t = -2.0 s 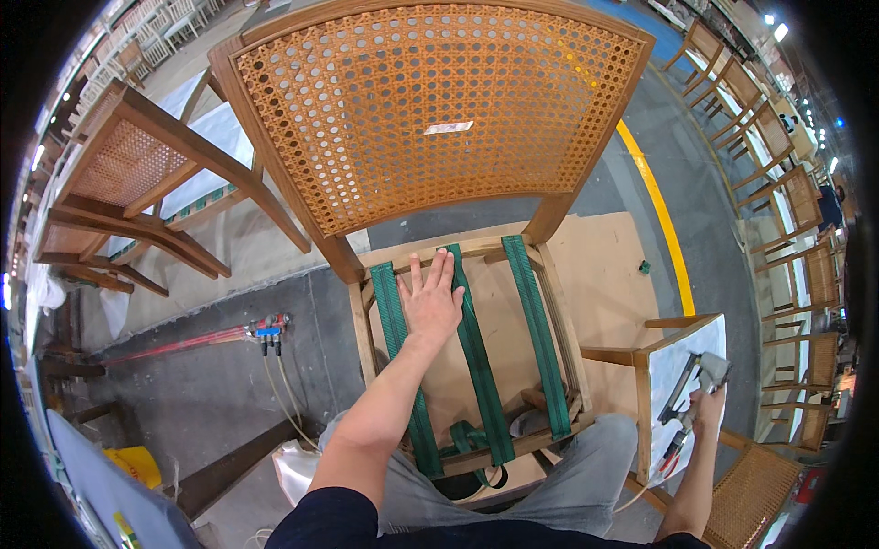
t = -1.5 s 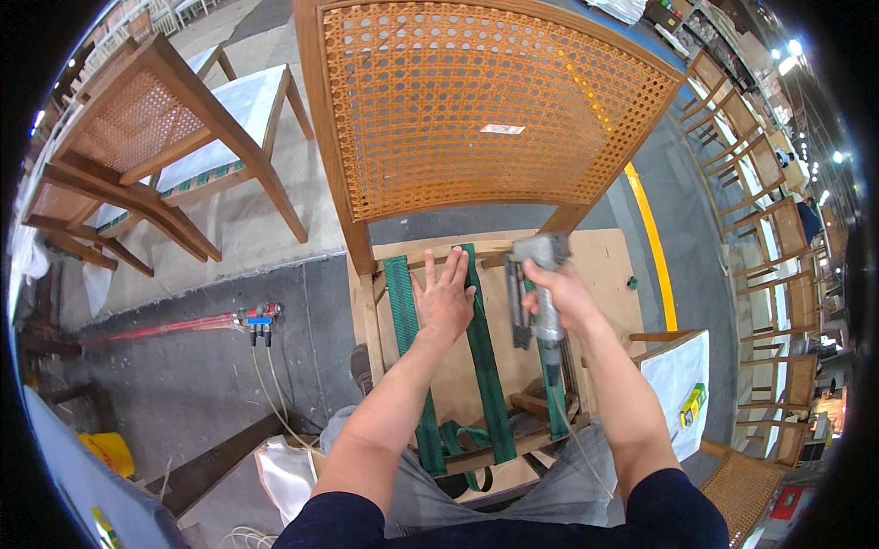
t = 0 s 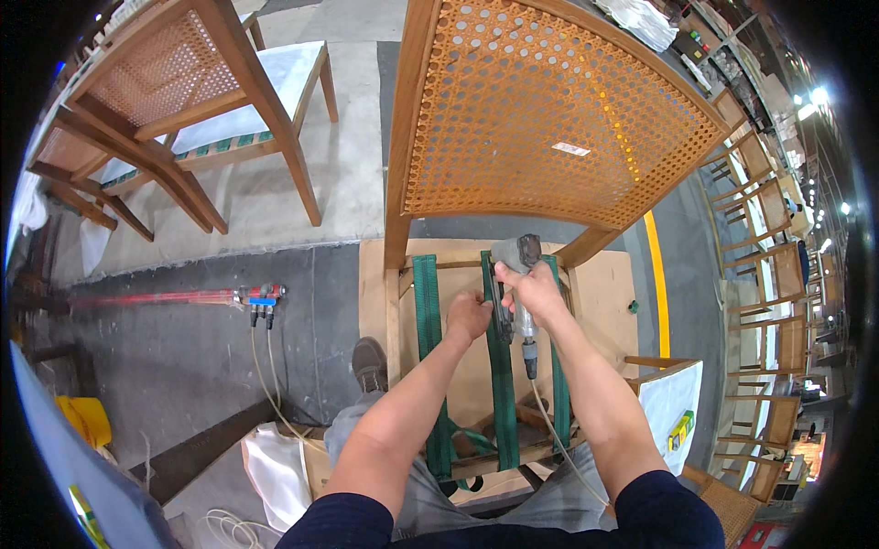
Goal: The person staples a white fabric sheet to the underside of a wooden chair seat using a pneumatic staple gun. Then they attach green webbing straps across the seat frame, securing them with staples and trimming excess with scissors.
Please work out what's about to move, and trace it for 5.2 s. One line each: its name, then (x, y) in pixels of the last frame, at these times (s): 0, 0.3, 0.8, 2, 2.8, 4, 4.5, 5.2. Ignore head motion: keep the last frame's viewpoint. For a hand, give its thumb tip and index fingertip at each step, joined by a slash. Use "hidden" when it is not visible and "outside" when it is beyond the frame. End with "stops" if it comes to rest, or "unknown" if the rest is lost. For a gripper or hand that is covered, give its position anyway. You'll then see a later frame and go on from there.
pneumatic staple gun: (516, 284) (523, 279) (565, 301) (646, 435) stops
green webbing strap: (501, 362) (502, 358) (499, 357) (491, 373) (505, 347) (483, 327) (464, 335) (453, 339)
left hand: (490, 301)/(483, 304) (490, 296)/(480, 299) (504, 301)/(508, 304) (496, 424)/(507, 434) (522, 444)/(504, 434) (510, 431)/(477, 423) (487, 447)/(480, 428) (497, 414)/(486, 422)
right hand: (494, 262)/(499, 273) (497, 257)/(505, 270) (564, 281)/(561, 287) (663, 425)/(660, 419) (497, 428)/(499, 425) (496, 390)/(485, 387) (484, 392)/(473, 393) (470, 350)/(460, 359)

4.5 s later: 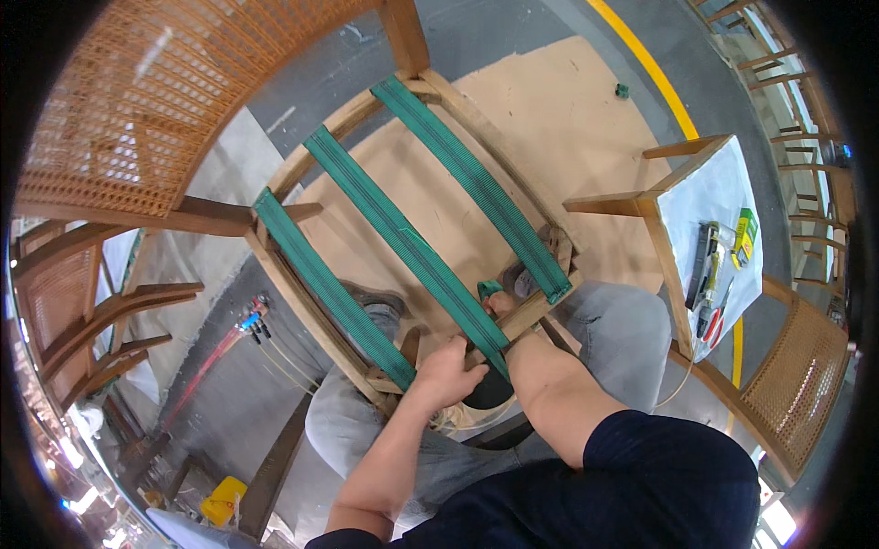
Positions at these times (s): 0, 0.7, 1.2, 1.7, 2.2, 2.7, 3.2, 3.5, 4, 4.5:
pneumatic staple gun: (709, 268) (709, 268) (709, 268) (709, 268) (718, 256) (593, 365) (561, 351) (547, 352) (558, 369) (651, 374)
green webbing strap: (407, 242) (394, 256) (405, 247) (402, 234) (408, 236) (441, 207) (427, 213) (416, 213) (446, 209) (425, 227)
left hand: (482, 363)/(469, 340) (483, 315)/(480, 325) (480, 309)/(480, 309) (472, 298)/(475, 300) (492, 309)/(492, 313) (514, 291)/(514, 293) (500, 293)/(504, 296) (499, 294)/(493, 288) (501, 296)/(505, 298) (502, 336)/(503, 324)
right hand: (488, 275)/(475, 284) (440, 244)/(434, 261) (429, 253)/(418, 275) (628, 279)/(621, 282) (720, 254)/(722, 245) (570, 355)/(574, 331) (527, 342)/(543, 340) (516, 346)/(534, 342) (522, 359)/(536, 351) (638, 357)/(639, 354)

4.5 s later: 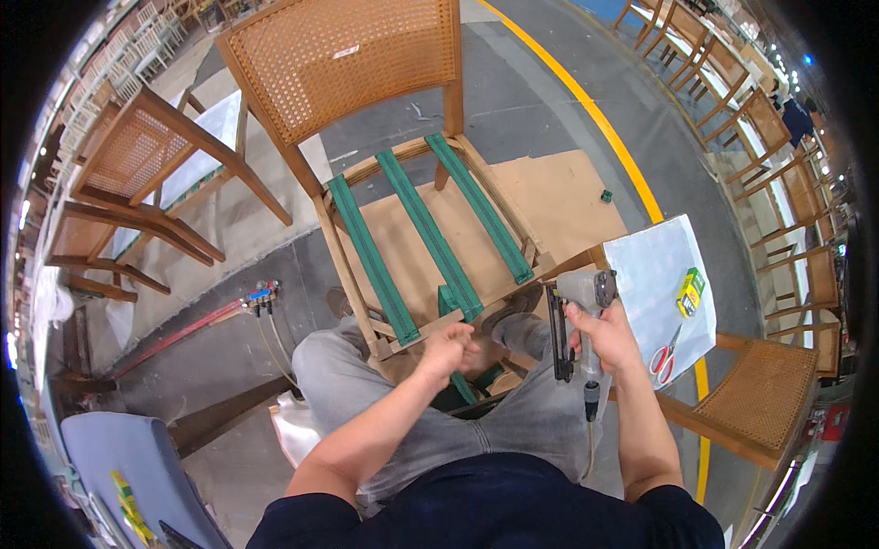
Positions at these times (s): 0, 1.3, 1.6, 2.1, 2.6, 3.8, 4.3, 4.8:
pneumatic staple gun: (580, 318) (504, 317) (496, 320) (503, 322) (673, 304) (641, 285) stops
red-handled scissors: (665, 357) (665, 357) (665, 357) (665, 357) (665, 357) (669, 343) (511, 297) (487, 301)
left hand: (467, 328)/(470, 324) (443, 277)/(453, 281) (440, 278)/(449, 284) (446, 279)/(454, 286) (454, 312)/(458, 311) (438, 304)/(442, 320) (442, 274)/(448, 295) (452, 282)/(458, 302)
right hand: (567, 306)/(570, 311) (483, 310)/(491, 314) (477, 315)/(486, 319) (486, 313)/(494, 312) (674, 274)/(670, 280) (663, 344)/(666, 335) (521, 317)/(522, 289) (509, 305)/(501, 296)

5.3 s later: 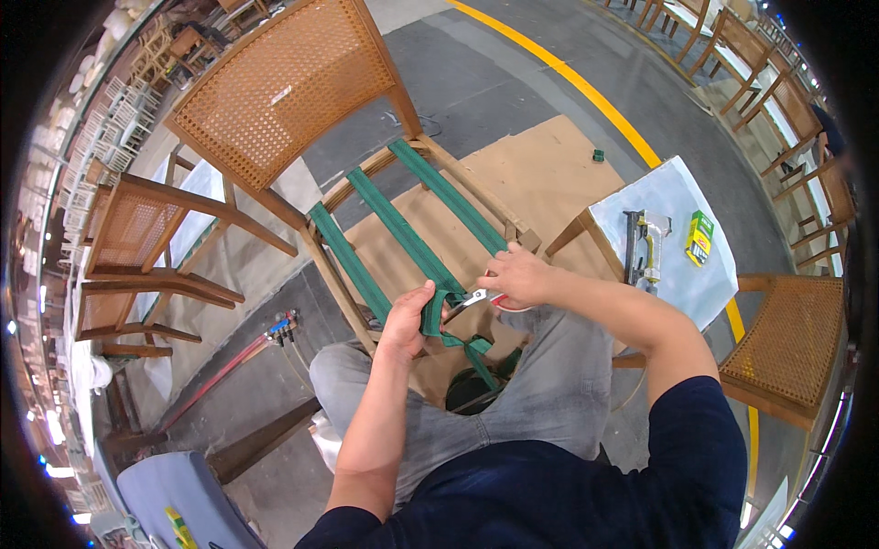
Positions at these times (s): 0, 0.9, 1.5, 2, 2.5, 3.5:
red-handled scissors: (479, 298) (678, 310) (678, 310) (678, 310) (678, 310) hidden
long green webbing strap: hidden (462, 323) (425, 328) (434, 342) (422, 336) (398, 262)
left hand: (428, 278)/(440, 294) (461, 312)/(461, 325) (372, 290)/(377, 288) (418, 325)/(423, 329) (411, 319)/(411, 326) (353, 232)/(344, 222)
right hand: (497, 306)/(489, 287) (637, 288)/(647, 271) (483, 385)/(476, 380) (433, 321)/(431, 319) (426, 314)/(421, 307) (353, 202)/(357, 200)

